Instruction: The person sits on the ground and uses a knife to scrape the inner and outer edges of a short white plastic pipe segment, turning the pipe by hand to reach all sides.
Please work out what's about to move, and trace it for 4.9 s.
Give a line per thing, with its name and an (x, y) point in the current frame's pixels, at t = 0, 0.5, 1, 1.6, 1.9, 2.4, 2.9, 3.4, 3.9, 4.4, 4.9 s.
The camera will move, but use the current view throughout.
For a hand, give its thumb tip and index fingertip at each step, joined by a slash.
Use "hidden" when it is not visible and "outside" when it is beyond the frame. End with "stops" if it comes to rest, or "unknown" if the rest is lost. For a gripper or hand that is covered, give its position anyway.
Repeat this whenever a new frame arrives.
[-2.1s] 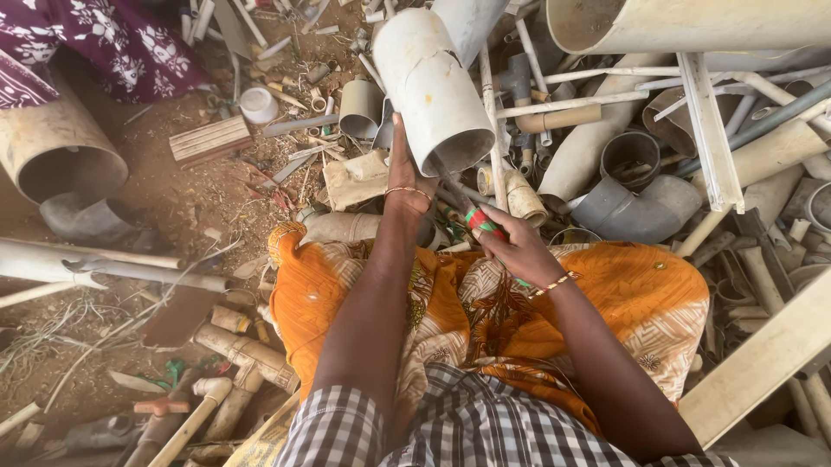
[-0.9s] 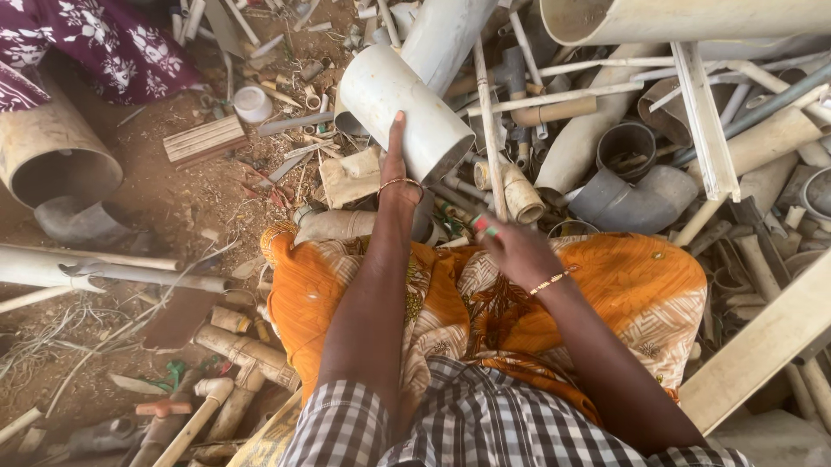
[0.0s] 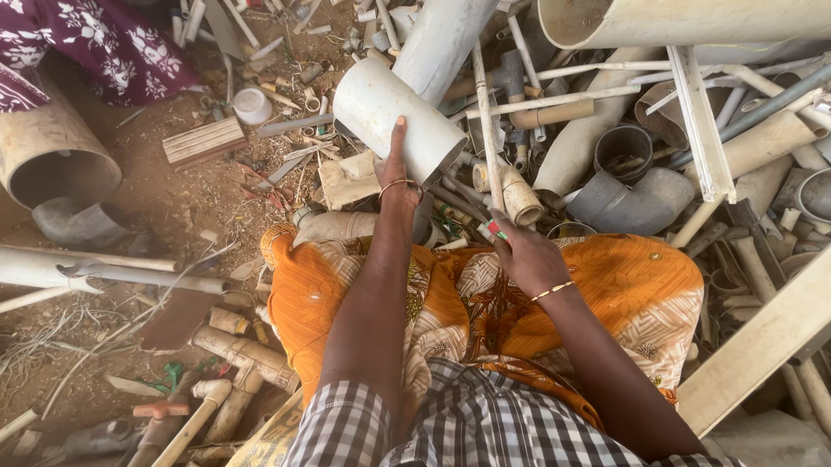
short white plastic pipe segment: (399, 122) (400, 123) (413, 127) (431, 123) (430, 123) (438, 131) (433, 123) (447, 98) (419, 145) (424, 141) (445, 139)
knife with multicolored handle: (490, 226) (494, 238) (473, 239) (474, 232) (477, 234) (485, 221) (487, 224) (519, 226) (555, 208) (584, 226) (553, 242)
left hand: (403, 121)/(393, 129) (407, 122)/(390, 135) (406, 124)/(411, 135) (398, 125)/(417, 130) (397, 123)/(419, 125) (413, 123)/(428, 130) (462, 144)/(392, 132) (473, 152)/(404, 97) (407, 129)/(412, 145) (406, 124)/(423, 132) (424, 122)/(446, 126)
right hand: (495, 239)/(493, 211) (494, 251)/(493, 238) (470, 249)/(465, 230) (479, 248)/(476, 221) (484, 252)/(484, 225) (490, 236)/(492, 212) (490, 237)/(492, 215) (520, 239)/(523, 222) (553, 236)/(568, 211) (596, 258)/(605, 222) (586, 274)/(586, 237)

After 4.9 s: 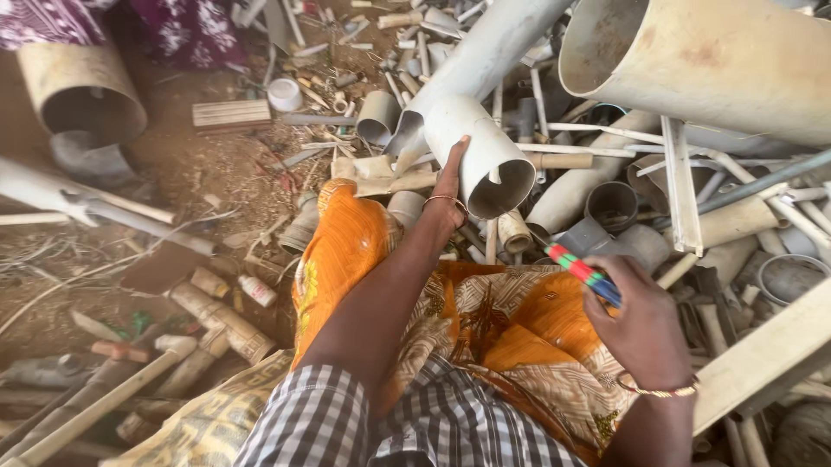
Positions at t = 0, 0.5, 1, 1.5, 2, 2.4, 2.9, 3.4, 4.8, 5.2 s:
short white plastic pipe segment: (478, 156) (487, 158) (494, 162) (500, 161) (502, 160) (502, 161) (502, 164) (499, 162) (477, 163) (474, 165)
knife with multicolored handle: (564, 257) (494, 227) (521, 226) (522, 216) (510, 207) (507, 210) (515, 214) (514, 204) (514, 225) (515, 227)
left hand: (466, 134)/(480, 147) (463, 137)/(488, 147) (467, 142)/(490, 152) (472, 144)/(497, 156) (473, 142)/(498, 153) (472, 143)/(497, 154) (481, 147)/(499, 156) (480, 146)/(498, 157) (466, 147)/(470, 160) (462, 151)/(470, 162)
right hand: (587, 292)/(594, 258) (510, 265)/(501, 226) (536, 256)/(537, 223) (525, 249)/(538, 217) (510, 234)/(519, 201) (505, 238)/(515, 213) (514, 238)/(524, 211) (510, 225)/(523, 201) (520, 253)/(524, 227) (522, 260)/(525, 233)

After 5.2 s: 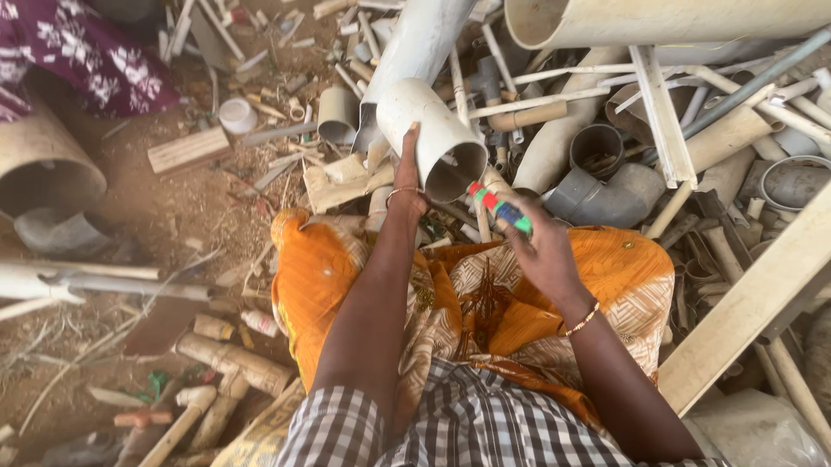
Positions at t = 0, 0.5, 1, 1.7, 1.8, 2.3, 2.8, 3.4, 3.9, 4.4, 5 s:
short white plastic pipe segment: (431, 139) (439, 141) (437, 148) (432, 145) (432, 147) (439, 145) (443, 146) (449, 147) (451, 146) (447, 143) (455, 144)
knife with multicolored handle: (486, 197) (478, 204) (480, 214) (486, 217) (479, 215) (505, 228) (507, 232) (487, 212) (473, 192) stops
left hand: (413, 129)/(428, 135) (419, 128)/(425, 135) (420, 131)/(427, 137) (427, 136)/(397, 146) (425, 137)/(401, 143) (422, 133)/(425, 140) (424, 133)/(436, 141) (422, 134)/(448, 137) (422, 132)/(450, 138) (413, 131)/(439, 134) (417, 136)/(447, 138)
right hand: (501, 229)/(498, 201) (507, 237)/(483, 199) (499, 249)/(482, 210) (511, 250)/(491, 216) (497, 242)/(482, 202) (529, 259)/(507, 225) (533, 265)/(517, 227) (498, 242)/(493, 217) (480, 215)/(482, 194) stops

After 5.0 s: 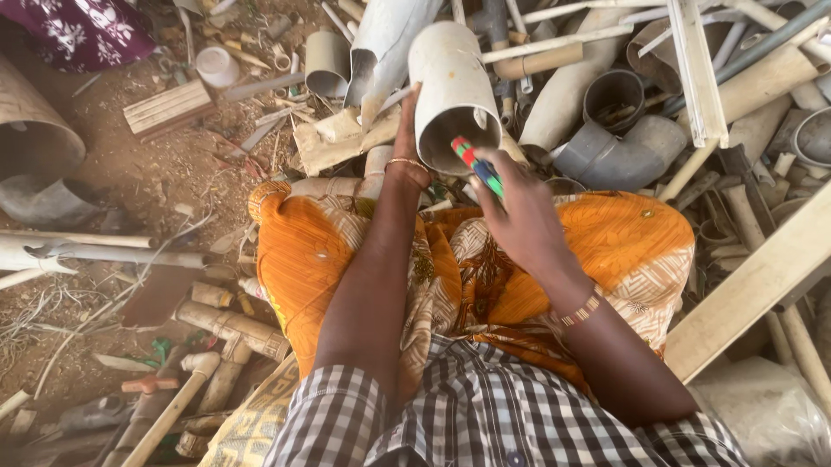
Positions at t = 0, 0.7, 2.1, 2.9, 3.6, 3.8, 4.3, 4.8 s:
short white plastic pipe segment: (454, 99) (433, 125) (431, 104) (442, 108) (391, 72) (385, 69) (390, 77) (392, 81)
knife with multicolored handle: (470, 157) (463, 176) (498, 196) (482, 188) (507, 199) (494, 207) (507, 196) (490, 197)
left hand: (411, 91)/(445, 92) (395, 108)/(432, 116) (421, 97)/(424, 109) (430, 99)/(440, 110) (390, 93)/(389, 89) (371, 96)/(389, 92) stops
right hand: (475, 181)/(479, 156) (481, 194)/(480, 167) (517, 225)/(510, 190) (511, 228)/(495, 184) (526, 233)/(528, 198) (509, 233)/(513, 200) (517, 227)/(519, 193) (501, 221)/(504, 193)

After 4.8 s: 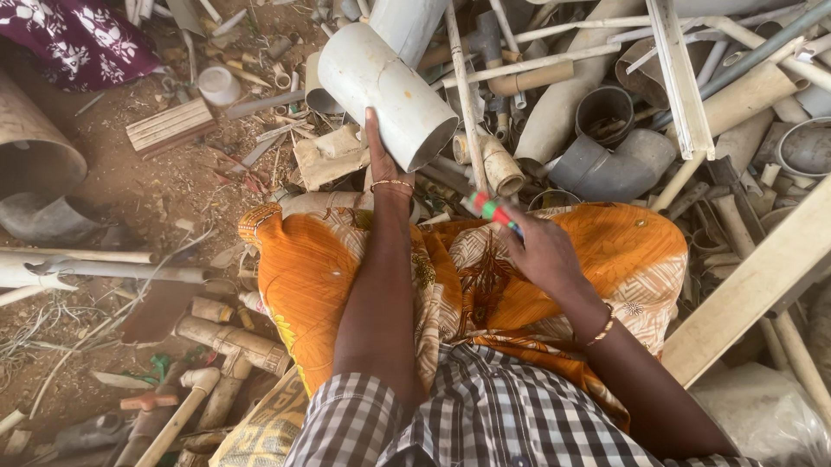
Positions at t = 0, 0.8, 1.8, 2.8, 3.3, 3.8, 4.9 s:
short white plastic pipe segment: (387, 97) (375, 98) (377, 106) (394, 89) (406, 146) (373, 150) (394, 176)
knife with multicolored handle: (484, 208) (493, 214) (496, 217) (470, 215) (464, 220) (468, 184) (453, 206)
left hand: (368, 114)/(386, 107) (373, 111)/(362, 127) (381, 110)/(357, 134) (397, 106)/(372, 114) (404, 132)/(378, 121) (345, 143)/(332, 145) (390, 178)/(384, 147)
right hand: (495, 230)/(498, 204) (503, 239)/(506, 207) (508, 233)/(507, 204) (482, 238)/(481, 208) (472, 235)/(467, 209) (491, 208)/(487, 176) (471, 218)/(466, 198)

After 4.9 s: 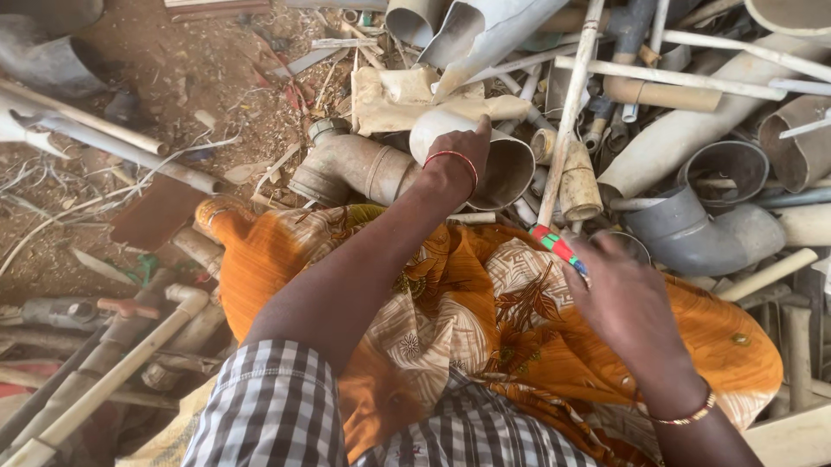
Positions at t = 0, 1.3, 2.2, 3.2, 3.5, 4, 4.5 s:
short white plastic pipe segment: (475, 156) (480, 172) (482, 176) (482, 180) stops
knife with multicolored handle: (549, 240) (532, 222) (499, 211) (513, 225) (532, 232) (505, 227) (523, 239)
left hand: (471, 156)/(478, 116) (470, 179)/(484, 140) (467, 181)/(478, 143) (468, 182)/(482, 147) (469, 184)/(485, 146) (475, 189)/(491, 148) (475, 181)/(487, 146)
right hand: (568, 266)/(570, 237) (548, 250)/(532, 214) (510, 237)/(504, 210) (529, 250)/(517, 222) (552, 260)/(533, 226) (530, 252)/(508, 227) (546, 268)/(523, 232)

